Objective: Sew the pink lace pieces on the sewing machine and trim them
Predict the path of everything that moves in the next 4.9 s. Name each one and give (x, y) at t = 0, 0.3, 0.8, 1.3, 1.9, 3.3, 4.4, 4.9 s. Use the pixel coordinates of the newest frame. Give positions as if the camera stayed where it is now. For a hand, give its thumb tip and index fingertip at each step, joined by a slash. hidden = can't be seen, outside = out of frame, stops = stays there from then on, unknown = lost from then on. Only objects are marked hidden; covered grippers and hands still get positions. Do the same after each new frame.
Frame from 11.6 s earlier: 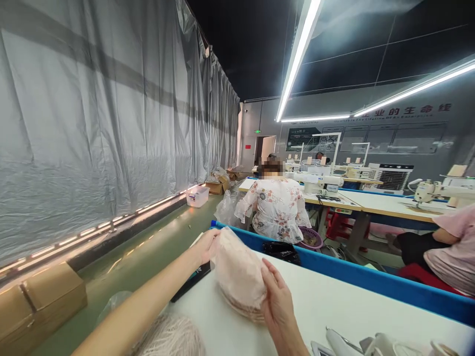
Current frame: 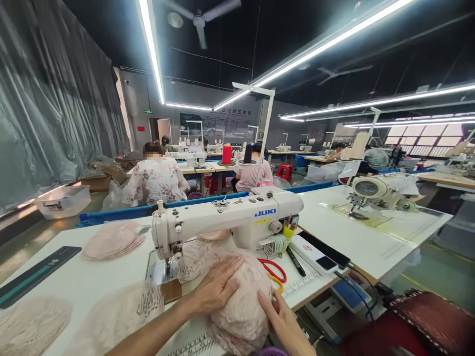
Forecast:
bundle of pink lace pieces: (240, 302) (244, 303) (259, 303) (260, 301) (264, 301) (258, 298) stops
left hand: (238, 282)/(243, 260) (234, 281)/(242, 261) (246, 292)/(251, 264) (247, 299)/(262, 291) (249, 311)/(263, 307) (244, 291)/(252, 292) (256, 335)/(253, 301) (243, 312)/(255, 295)
right hand: (263, 290)/(260, 283) (281, 299)/(275, 287) (273, 282)/(263, 282) (272, 311)/(268, 301) (272, 302)/(262, 308) (269, 317)/(257, 311) (265, 308)/(260, 320) (263, 297)/(262, 310)

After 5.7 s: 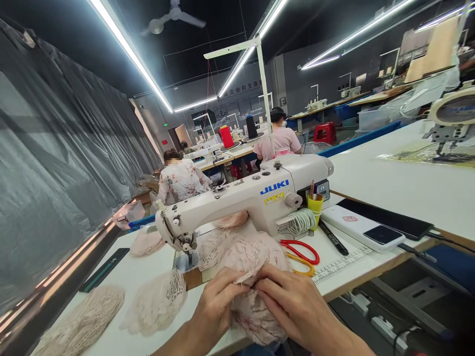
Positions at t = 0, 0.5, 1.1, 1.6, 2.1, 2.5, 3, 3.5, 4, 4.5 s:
left hand: (234, 290)/(253, 291) (236, 282)/(249, 273) (248, 290)/(262, 299) (250, 289)/(260, 287) (248, 288)/(266, 294) (254, 300)/(266, 290) (248, 285)/(258, 295) (254, 295)/(274, 293) (256, 291)/(266, 291) (256, 281)/(257, 291)
right hand: (263, 287)/(258, 296) (266, 276)/(256, 276) (276, 294)/(267, 295) (272, 284)/(269, 287) (282, 301)/(270, 297) (272, 288)/(268, 295) (281, 314)/(275, 307) (282, 297)/(271, 302) (279, 283)/(275, 295) (282, 277)/(270, 274)

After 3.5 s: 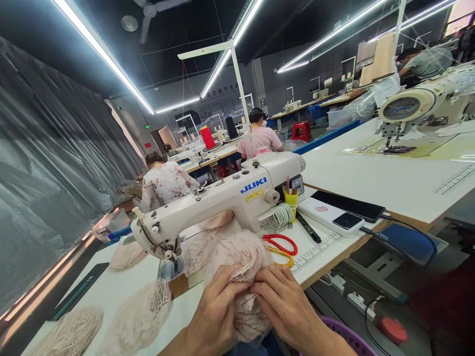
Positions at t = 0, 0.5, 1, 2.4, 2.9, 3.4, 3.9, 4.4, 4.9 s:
left hand: (235, 294)/(253, 289) (237, 290)/(246, 288) (237, 280)/(238, 289) (227, 278)/(236, 279) (227, 288)/(243, 293) (232, 288)/(239, 286) (219, 275)/(233, 286) (218, 290)/(234, 281) (224, 278)/(234, 281)
right hand: (262, 291)/(252, 298) (258, 278)/(254, 291) (261, 272)/(250, 271) (252, 282)/(245, 284) (255, 295)/(245, 296) (250, 275)/(252, 290) (249, 295)/(242, 292) (244, 276)/(241, 288) (245, 276)/(241, 279)

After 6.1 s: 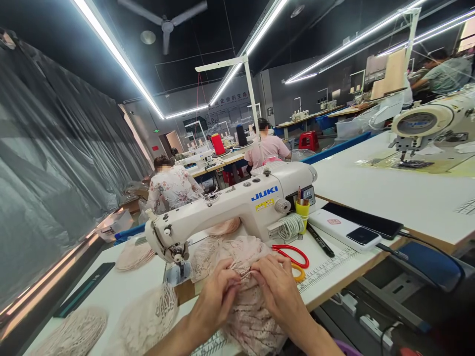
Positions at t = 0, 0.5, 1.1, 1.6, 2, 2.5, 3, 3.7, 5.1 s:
bundle of pink lace pieces: (249, 292) (247, 291) (244, 291) (243, 295) (242, 293) (238, 293) (235, 293) (238, 293) (247, 289)
left hand: (232, 285)/(238, 284) (231, 280)/(250, 281) (224, 282)/(245, 284) (233, 284)/(240, 287) (236, 283)/(239, 288) (231, 284)/(234, 290) (226, 284)/(231, 290) (222, 268)/(231, 267) (233, 274)/(251, 276)
right hand: (258, 268)/(252, 276) (250, 305)/(245, 304) (247, 293)/(247, 303) (250, 291)/(245, 294) (246, 307)/(240, 307) (240, 307)/(238, 306) (242, 291)/(242, 304) (259, 296)/(257, 293) (255, 290)/(255, 288)

